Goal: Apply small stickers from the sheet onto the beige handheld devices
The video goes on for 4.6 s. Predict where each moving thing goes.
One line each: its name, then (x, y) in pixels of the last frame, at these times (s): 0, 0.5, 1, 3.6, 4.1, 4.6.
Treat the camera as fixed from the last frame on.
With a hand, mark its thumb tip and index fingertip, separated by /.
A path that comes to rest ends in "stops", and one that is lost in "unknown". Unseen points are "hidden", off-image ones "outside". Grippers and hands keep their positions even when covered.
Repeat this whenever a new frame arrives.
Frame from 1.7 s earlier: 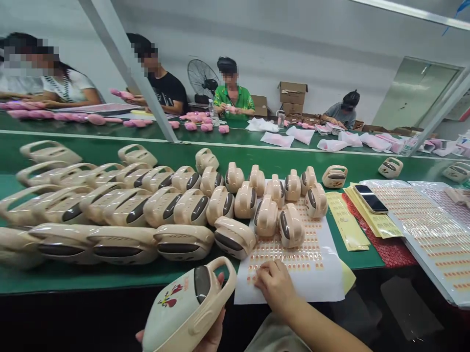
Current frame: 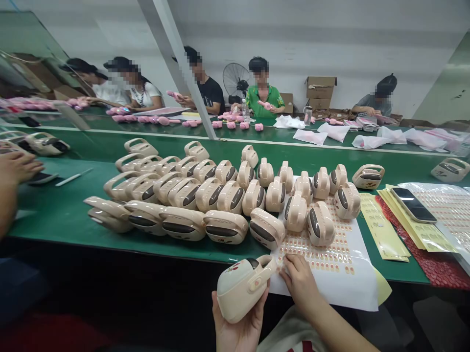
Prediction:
beige handheld device with cartoon print: (245, 288) (255, 290) (276, 297) (352, 162) stops
beige handheld device with cartoon print: (368, 176) (368, 176) (368, 176) (385, 169) (270, 300) (236, 298)
left hand: (219, 294)/(244, 271) (263, 321)/(237, 271) (276, 326)/(272, 272) unknown
right hand: (283, 266)/(278, 260) (289, 260)/(291, 266) (280, 281)/(285, 287) (406, 167)/(396, 173) (295, 280)/(288, 299) (274, 273)/(274, 278)

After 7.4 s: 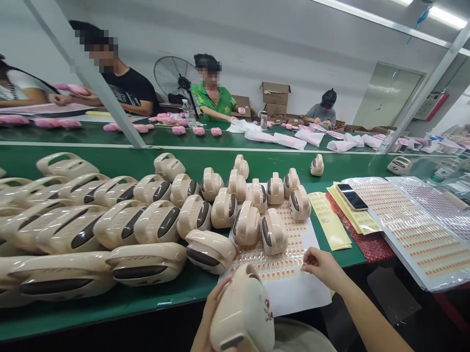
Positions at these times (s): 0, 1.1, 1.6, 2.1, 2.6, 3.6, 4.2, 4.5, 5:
beige handheld device with cartoon print: (243, 315) (258, 314) (286, 312) hidden hidden (305, 281) (304, 282) (305, 278) (304, 273)
left hand: (227, 350)/(225, 281) outside/(248, 289) (270, 321)/(282, 275) unknown
right hand: (304, 269)/(304, 268) (268, 311)/(257, 303) (288, 254)/(284, 267) (327, 216)/(329, 216) (325, 220)/(326, 221) (325, 218)/(325, 218) (322, 217)/(322, 218) (322, 226)/(326, 232) (310, 273)/(317, 274)

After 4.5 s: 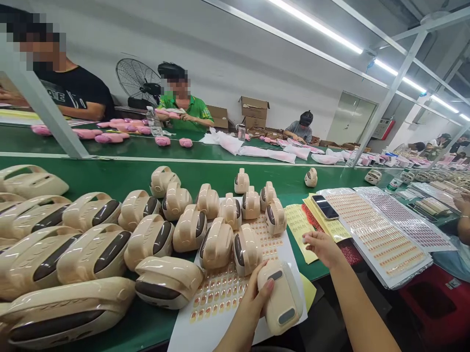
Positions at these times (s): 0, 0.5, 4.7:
beige handheld device with cartoon print: (280, 296) (278, 291) (296, 180)
right hand: (297, 238)/(301, 244) (284, 289)/(292, 290) (303, 224)/(303, 225)

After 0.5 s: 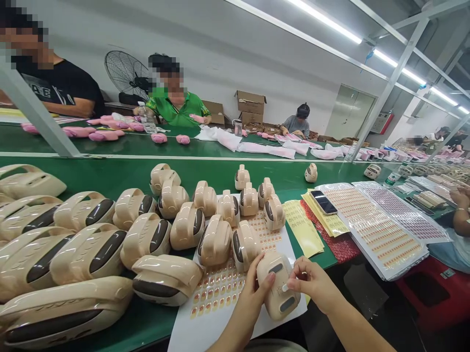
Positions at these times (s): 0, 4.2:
beige handheld device with cartoon print: (278, 286) (295, 176)
right hand: (283, 284)/(291, 284) (302, 220)/(302, 220)

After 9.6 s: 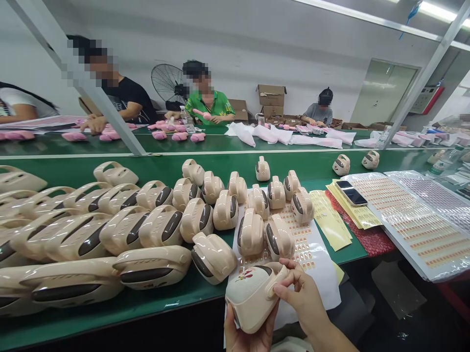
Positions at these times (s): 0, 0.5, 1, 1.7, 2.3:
beige handheld device with cartoon print: (254, 295) (254, 296) (249, 298) (262, 301) (270, 310)
left hand: (231, 306)/(251, 282) (232, 305)/(249, 281) (228, 304)/(257, 286) (253, 327)/(253, 279) (272, 341)/(267, 281)
right hand: (273, 290)/(280, 293) (270, 290)/(279, 291) (306, 275)/(301, 267) (298, 278)/(297, 280) (272, 289)/(278, 292)

